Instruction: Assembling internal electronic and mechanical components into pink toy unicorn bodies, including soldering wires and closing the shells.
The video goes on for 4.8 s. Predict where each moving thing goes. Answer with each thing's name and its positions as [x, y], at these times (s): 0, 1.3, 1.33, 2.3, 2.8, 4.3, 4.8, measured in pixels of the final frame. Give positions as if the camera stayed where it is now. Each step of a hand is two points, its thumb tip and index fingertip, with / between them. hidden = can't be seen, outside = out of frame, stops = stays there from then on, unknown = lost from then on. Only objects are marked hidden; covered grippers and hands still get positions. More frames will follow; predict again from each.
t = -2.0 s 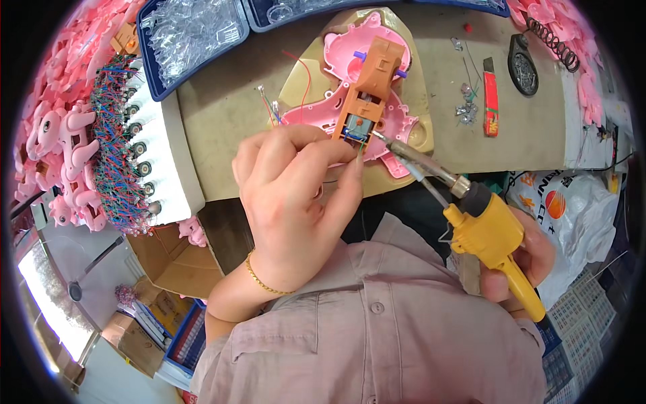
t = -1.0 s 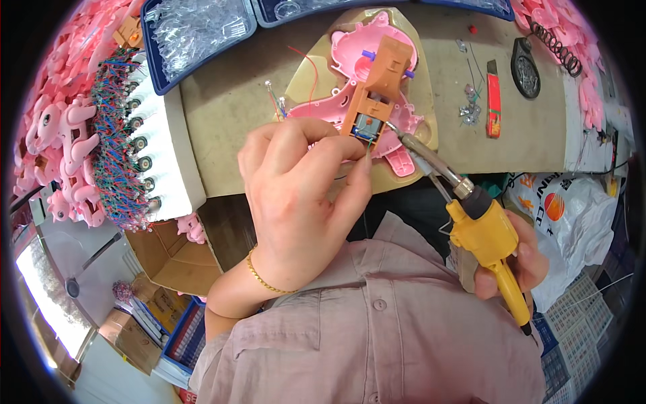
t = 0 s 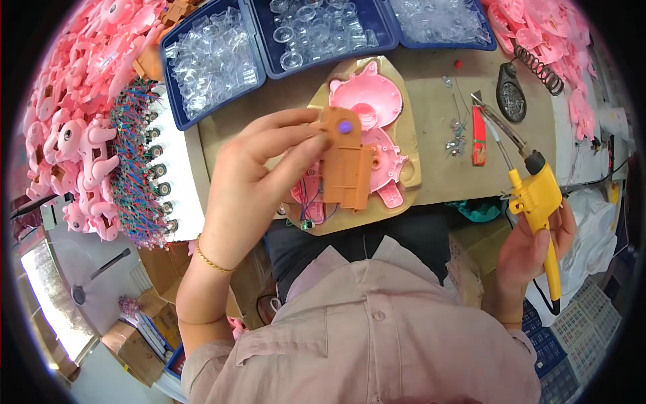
yellow soldering gun: [537, 195] [456, 241] [454, 241] [439, 254] [441, 256] [568, 119] [568, 119]
orange gearbox module: [345, 160] [340, 152] [339, 153] [337, 148] [336, 150] [333, 176] [389, 137]
wire harness with speaker and LEDs: [305, 200] [305, 200] [305, 200] [305, 200] [305, 200] [297, 192] [267, 122]
left hand: [322, 147]/[330, 134] [348, 176]/[342, 180] [348, 175]/[342, 180] [350, 172]/[341, 176] [350, 173]/[341, 177] [289, 182]/[279, 171] [273, 164]/[266, 143]
right hand: [546, 234]/[561, 196] [458, 299]/[506, 247] [459, 297]/[506, 246] [462, 289]/[458, 244] [433, 287]/[459, 276] [349, 139]/[341, 127] [434, 125]/[439, 114]

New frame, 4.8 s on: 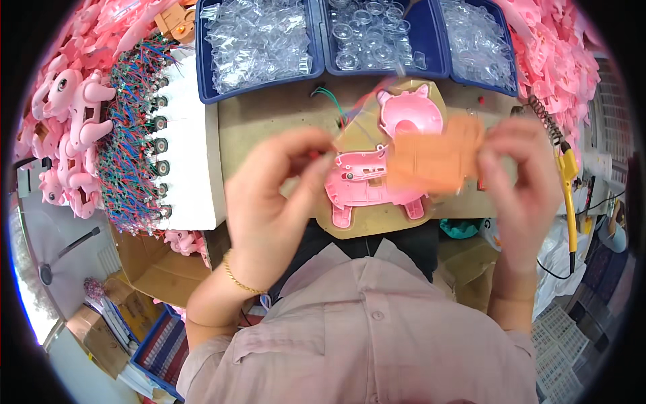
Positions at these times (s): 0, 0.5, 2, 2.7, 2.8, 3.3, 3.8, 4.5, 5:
orange gearbox module: [434, 160] hidden [394, 200] [394, 200] [394, 200] [399, 188] [381, 226] stops
wire harness with speaker and LEDs: [341, 121] [352, 144] [336, 162] [341, 158] [349, 143] [373, 151] [375, 133] [371, 136] [397, 159]
left hand: [325, 165]/[320, 142] [333, 206]/[326, 182] [313, 227]/[335, 186] [321, 214]/[329, 182] [318, 216]/[327, 187] [374, 146]/[361, 135] [378, 147]/[374, 134] [387, 99]/[388, 100] [379, 162]/[396, 131]
right hand: [481, 160]/[489, 153] [365, 210]/[355, 191] [347, 178]/[346, 153] [352, 170]/[346, 149] [374, 164]/[367, 139] [432, 178]/[430, 166] [428, 155]/[423, 135] [411, 131]/[401, 114] [438, 217]/[439, 207]

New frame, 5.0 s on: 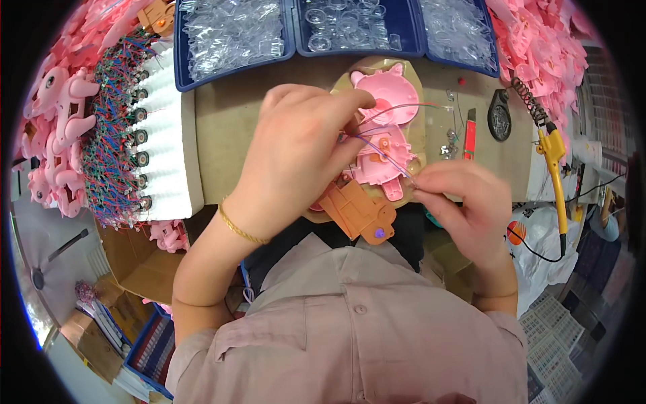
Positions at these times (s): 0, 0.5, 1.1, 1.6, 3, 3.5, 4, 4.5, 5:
orange gearbox module: [357, 211] [357, 211] [357, 211] [357, 211] [353, 162] [361, 159] [373, 155] [361, 164] [361, 164]
wire harness with speaker and LEDs: [371, 136] [354, 128] [354, 123] [342, 99] [318, 115] [318, 115] [318, 115] [322, 118] [359, 138]
left hand: [352, 139]/[367, 106] [346, 123]/[341, 112] [344, 129]/[340, 119] [339, 110]/[328, 98] [300, 205]/[317, 175] [312, 197]/[319, 161] [349, 178]/[360, 142] [311, 152]/[302, 132] [339, 150]/[344, 124]
right hand: [417, 195]/[417, 182] [359, 161]/[359, 151] [365, 153]/[361, 146] [372, 218]/[377, 181] [388, 191]/[361, 138] [407, 184]/[410, 128] [397, 179]/[404, 138] [353, 96]/[344, 82] [384, 121]/[374, 124]

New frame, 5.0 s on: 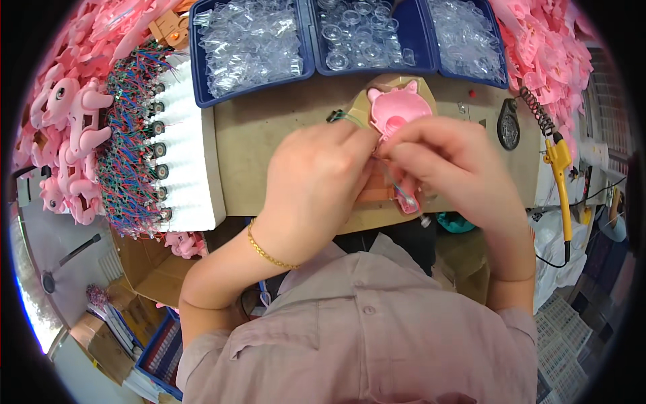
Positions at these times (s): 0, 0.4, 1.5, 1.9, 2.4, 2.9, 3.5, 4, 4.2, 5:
wire harness with speaker and LEDs: [380, 157] [364, 161] [380, 156] [373, 150] [387, 164] [394, 160] [383, 168] [378, 172] [370, 173] [370, 173]
left hand: [360, 167]/[365, 143] [351, 170]/[368, 145] [358, 163]/[355, 155] [355, 162]/[353, 151] [359, 200]/[372, 178] [393, 198]/[404, 184] [366, 199]/[378, 183] [370, 210]/[398, 195] [371, 210]/[398, 191] [374, 212]/[400, 190]
right hand: [404, 144]/[394, 145] [339, 113]/[344, 100] [404, 128]/[401, 118] [381, 208]/[375, 198] [432, 163]/[430, 143] [432, 226]/[431, 213] [446, 188]/[445, 189] [436, 209]/[440, 201] [439, 174]/[445, 170] [434, 219]/[437, 216]

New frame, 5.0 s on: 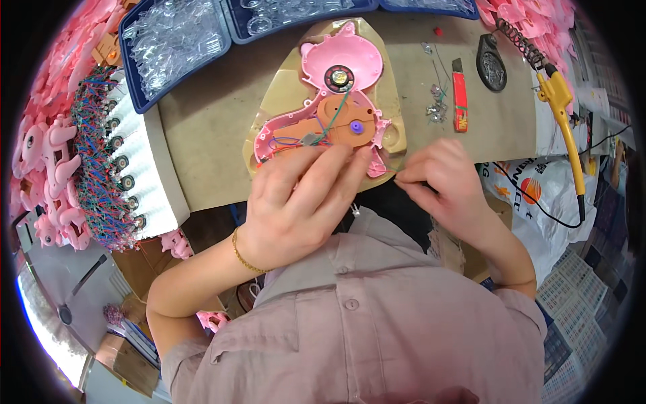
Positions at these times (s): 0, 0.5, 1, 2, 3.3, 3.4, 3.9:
pink unicorn shell half with blue linkage: hidden hidden hidden hidden hidden [64, 118] [180, 129]
small clear plastic piece: hidden hidden hidden hidden hidden [401, 27] [390, 131]
left hand: [331, 181]/[353, 151] [328, 186]/[339, 161] [333, 189]/[341, 167] [340, 208]/[359, 172] unknown
right hand: [411, 179]/[411, 175] [391, 129]/[387, 117] [392, 129]/[393, 121] outside outside [398, 41]/[389, 11] [393, 153]/[405, 127]

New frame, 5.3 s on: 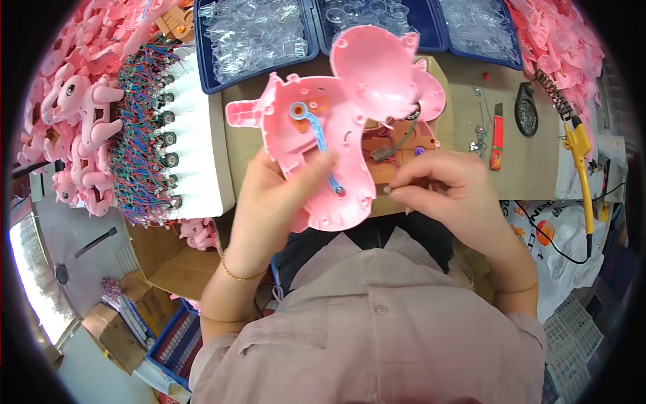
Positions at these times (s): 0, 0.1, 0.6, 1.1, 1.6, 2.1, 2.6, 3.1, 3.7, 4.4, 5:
wire harness with speaker and LEDs: [384, 157] [393, 179] [366, 168] [370, 174] [367, 173] [389, 174] [410, 174] hidden hidden hidden hidden
pink unicorn shell half with blue linkage: [333, 126] [336, 133] [356, 133] [351, 143] [356, 147] [446, 145] [427, 139] [375, 143] [373, 130] [374, 133] [367, 139]
left hand: [332, 158]/[331, 132] [348, 171]/[338, 140] [366, 185]/[353, 154] [368, 190]/[355, 162] [377, 191]/[360, 159] [383, 159]/[410, 125] [367, 185]/[377, 153] [369, 198]/[380, 172] [375, 197]/[379, 172] [363, 197]/[391, 164] [365, 206]/[384, 186]
right hand: [400, 197]/[401, 191] [407, 195]/[409, 188] [382, 180]/[387, 162] [387, 184]/[393, 171] [383, 187]/[390, 177] [497, 117]/[467, 86] [423, 179]/[394, 123] [399, 140]/[411, 126] [418, 180]/[426, 166] [418, 207]/[417, 185] [471, 135]/[462, 119]

